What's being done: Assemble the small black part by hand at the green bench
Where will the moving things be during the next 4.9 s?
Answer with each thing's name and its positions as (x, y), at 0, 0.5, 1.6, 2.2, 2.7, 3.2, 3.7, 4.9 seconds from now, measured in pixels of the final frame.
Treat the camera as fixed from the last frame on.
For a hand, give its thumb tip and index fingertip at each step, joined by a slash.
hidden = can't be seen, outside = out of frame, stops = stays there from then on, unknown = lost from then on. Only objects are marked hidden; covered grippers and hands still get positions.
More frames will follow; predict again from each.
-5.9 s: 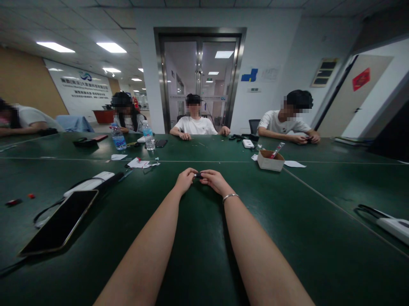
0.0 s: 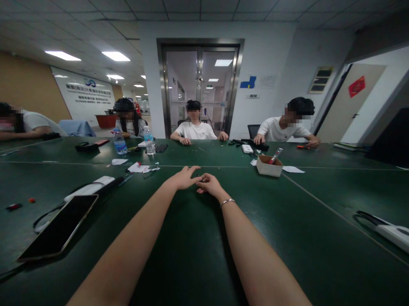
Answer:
left hand: (208, 179)/(207, 171) (202, 183)/(202, 180) stops

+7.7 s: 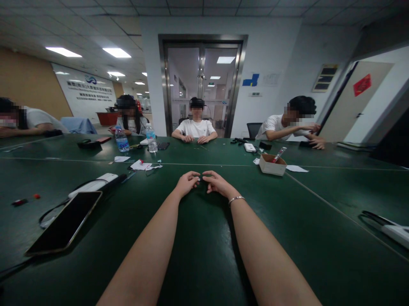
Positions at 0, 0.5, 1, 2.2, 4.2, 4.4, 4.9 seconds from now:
small black part with silver end: (201, 178) (202, 179) (202, 180) (306, 227) (203, 177) stops
right hand: (209, 180)/(210, 176) (210, 185)/(208, 179) (211, 185)/(209, 179) (317, 226)/(313, 223) unknown

